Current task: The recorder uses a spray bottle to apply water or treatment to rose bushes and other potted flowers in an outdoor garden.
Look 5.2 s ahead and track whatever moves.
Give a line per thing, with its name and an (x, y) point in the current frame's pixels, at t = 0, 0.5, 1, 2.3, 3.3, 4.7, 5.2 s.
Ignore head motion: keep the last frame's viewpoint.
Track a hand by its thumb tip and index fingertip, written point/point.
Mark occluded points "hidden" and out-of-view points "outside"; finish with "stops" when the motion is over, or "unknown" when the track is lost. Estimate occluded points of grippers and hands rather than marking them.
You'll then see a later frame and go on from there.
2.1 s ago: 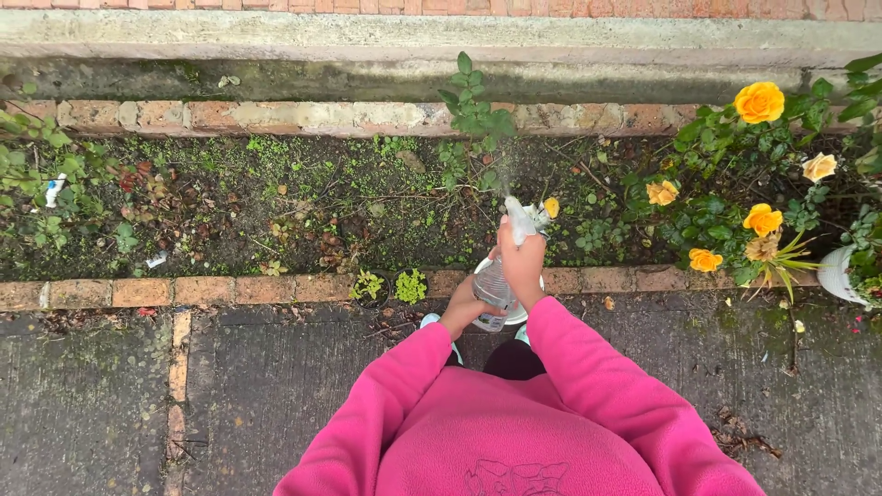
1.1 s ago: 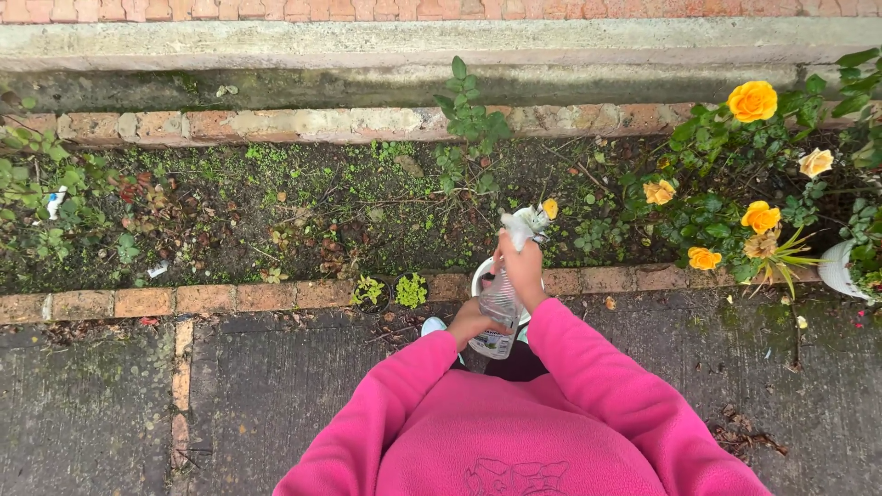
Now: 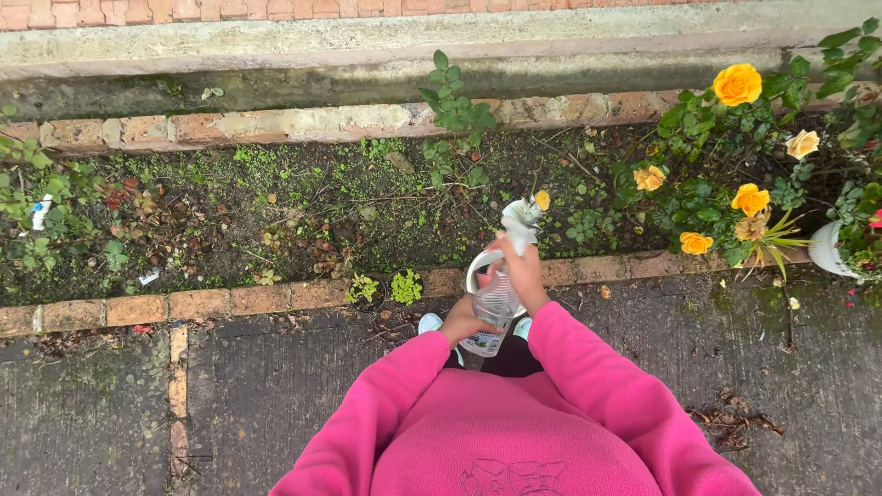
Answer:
clear spray bottle with white trigger: (499, 289) (505, 252) (513, 254) (455, 266) (464, 294) (481, 335) (415, 347)
left hand: (500, 333)/(494, 303) (512, 291)/(496, 261) (516, 294)/(504, 255) (464, 217)/(441, 211) (462, 238)/(444, 242) (455, 293)/(439, 301) (393, 300)/(380, 310)
right hand: (505, 233)/(498, 246) (513, 196)/(501, 197) (525, 192)/(514, 209) (447, 315)/(448, 290) (460, 333)/(455, 320) (495, 376)/(481, 355) (433, 395)/(420, 373)

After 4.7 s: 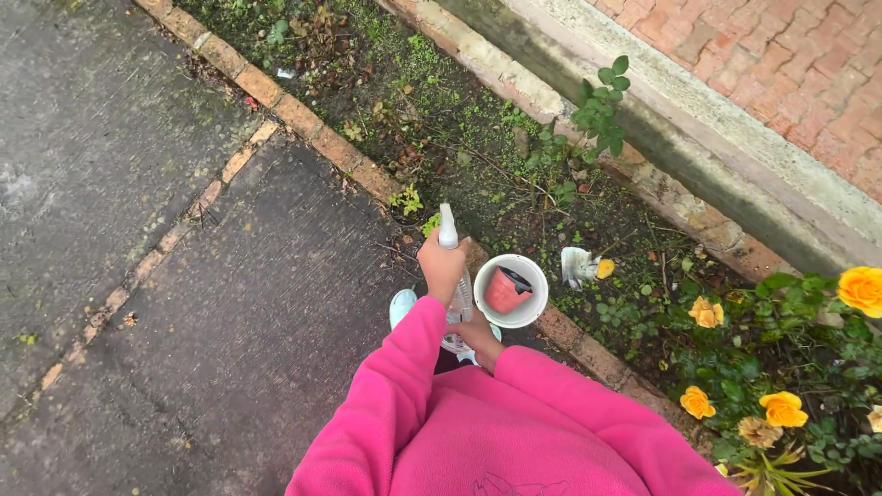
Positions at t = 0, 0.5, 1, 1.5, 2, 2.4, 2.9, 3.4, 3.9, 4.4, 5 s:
clear spray bottle with white trigger: (458, 289) (405, 255) (355, 223) (348, 217) (361, 227) (378, 243) (361, 246) (347, 234) (345, 228) (338, 225) (335, 215)
left hand: (468, 240)/(451, 237) (420, 207)/(405, 205) (387, 179)/(372, 181) (372, 168)/(358, 173) (383, 180)/(371, 174) (391, 191)/(381, 190) (377, 195)/(363, 189) (374, 185)/(364, 179) (372, 184)/(363, 179) (364, 181)/(361, 170) (358, 170)/(349, 166)
right hand: (441, 329)/(444, 308) (385, 300)/(390, 280) (324, 256)/(331, 243) (326, 255)/(336, 241) (338, 266)/(342, 252) (357, 279)/(363, 267) (345, 281)/(345, 272) (322, 267)/(326, 258) (317, 259)/(324, 250) (312, 254)/(319, 244) (308, 248)/(315, 238)

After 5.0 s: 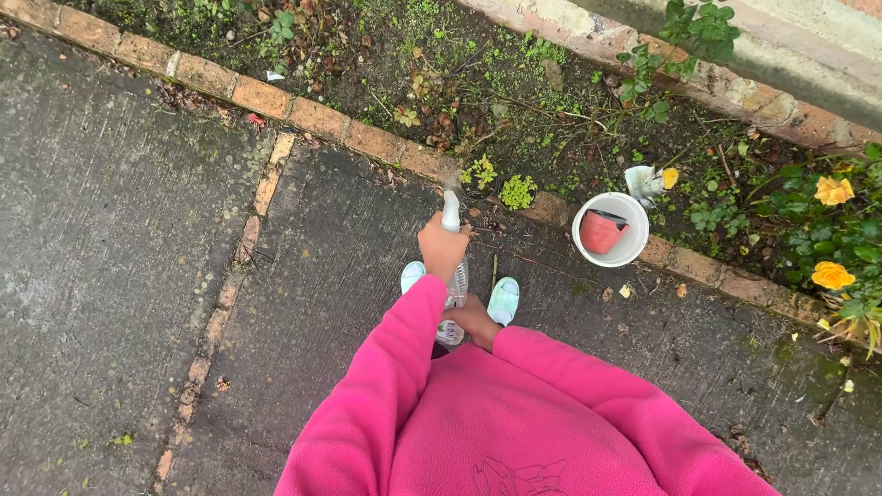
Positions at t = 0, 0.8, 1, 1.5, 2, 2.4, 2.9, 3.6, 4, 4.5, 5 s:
clear spray bottle with white trigger: (455, 277) (471, 274) (480, 284) (494, 288) (499, 290) (501, 288) (502, 288) (500, 284) (530, 256) (559, 283) (549, 280)
left hand: (467, 226)/(453, 223) (486, 227)/(469, 226) (504, 238)/(485, 232) (516, 244)/(501, 235) (526, 251)/(510, 241) (530, 248)/(514, 238) (531, 245)/(516, 233) (550, 254)/(512, 212) (521, 300)/(493, 247) (547, 338)/(534, 288) (534, 316)/(527, 288)
right hand: (437, 317)/(434, 301) (455, 316)/(451, 300) (461, 322)/(458, 307) (474, 322)/(470, 313) (471, 321)/(471, 313) (474, 319)/(473, 310) (479, 321)/(479, 307) (481, 321)/(479, 303) (512, 293)/(512, 266) (609, 235)/(603, 224) (608, 222)/(583, 216)

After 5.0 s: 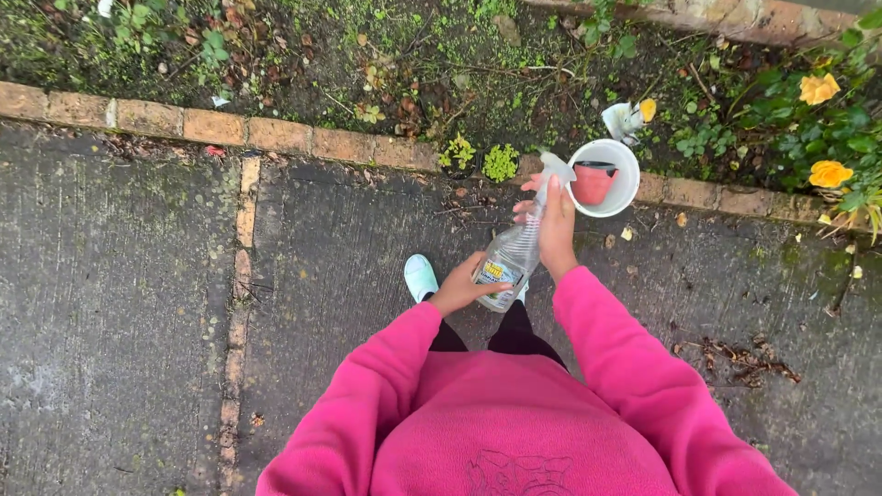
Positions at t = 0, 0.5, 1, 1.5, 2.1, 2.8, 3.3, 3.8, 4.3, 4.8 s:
clear spray bottle with white trigger: (515, 248) (517, 248) (509, 253) (508, 254) (510, 260) (516, 263) (515, 262) (512, 250) (499, 240) (467, 230)
left hand: (507, 287)/(498, 260) (511, 285)/(504, 265) (513, 294)/(494, 263) (507, 294)/(482, 270) (505, 299)/(479, 272) (507, 301)/(484, 267) (506, 300)/(486, 266) (507, 291)/(487, 258) (500, 288)/(474, 245) (469, 274)/(441, 242)
right hand: (560, 178)/(537, 176) (547, 174)/(525, 189) (536, 180)/(519, 196) (542, 184)/(526, 196) (549, 191)/(532, 204) (566, 199)/(546, 211) (563, 196)/(545, 210) (556, 183)/(539, 194) (544, 170)/(527, 186) (500, 155)/(486, 170)

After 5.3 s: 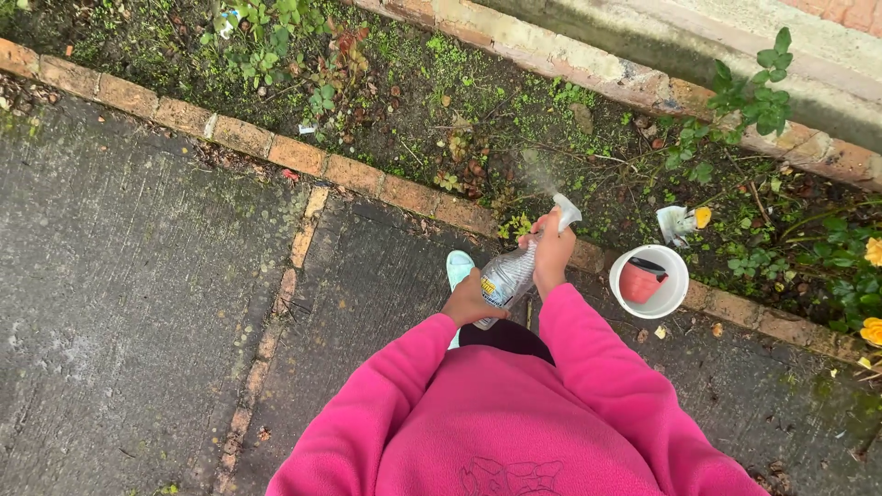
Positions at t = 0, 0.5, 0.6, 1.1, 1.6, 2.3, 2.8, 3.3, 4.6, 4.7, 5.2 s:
clear spray bottle with white trigger: (513, 273) (521, 265) (522, 266) (503, 267) (475, 268) (464, 281) (468, 282) (476, 285) (514, 246) (513, 245) (504, 247)
left hand: (505, 316)/(480, 279) (514, 310)/(486, 278) (514, 309)/(486, 276) (496, 311)/(472, 280) (459, 308)/(443, 273) (438, 317)/(430, 275) (435, 315)/(435, 272) (445, 315)/(446, 273) (496, 288)/(478, 253) (496, 288)/(474, 246) (487, 289)/(466, 248)
right hand: (557, 208)/(540, 222) (563, 202)/(549, 213) (563, 202)/(550, 214) (542, 204)/(528, 219) (521, 214)/(509, 224) (519, 242)/(506, 246) (531, 252)/(513, 257) (542, 252)/(527, 255) (562, 191)/(551, 197) (560, 190)/(549, 197) (552, 190)/(539, 200)

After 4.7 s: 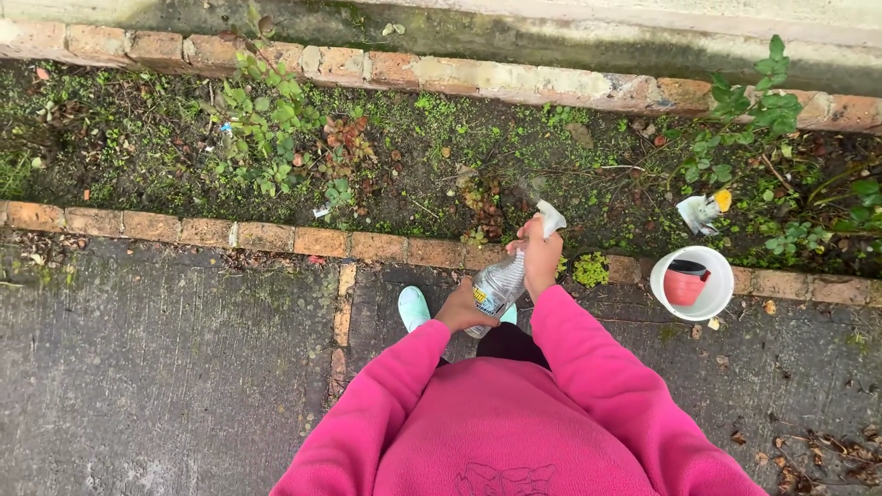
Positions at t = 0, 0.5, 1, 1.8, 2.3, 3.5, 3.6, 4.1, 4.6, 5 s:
clear spray bottle with white trigger: (503, 278) (495, 281) (483, 295) (487, 310) (511, 309) (587, 309) (588, 307) (574, 288) (536, 277) (500, 280)
left hand: (496, 324)/(467, 283) (488, 326)/(461, 287) (471, 339)/(448, 296) (461, 349)/(452, 304) (484, 349)/(474, 303) (556, 347)/(546, 286) (560, 346)/(547, 285) (564, 333)/(536, 293) (542, 322)/(506, 292) (513, 320)/(477, 292)
right hand: (536, 217)/(527, 225) (528, 218)/(518, 229) (524, 236)/(512, 246) (544, 265)/(528, 273) (571, 265)/(554, 272) (657, 270)/(645, 272) (657, 264)/(643, 269) (612, 221)/(602, 232) (546, 209)/(542, 220) (493, 215)/(494, 222)

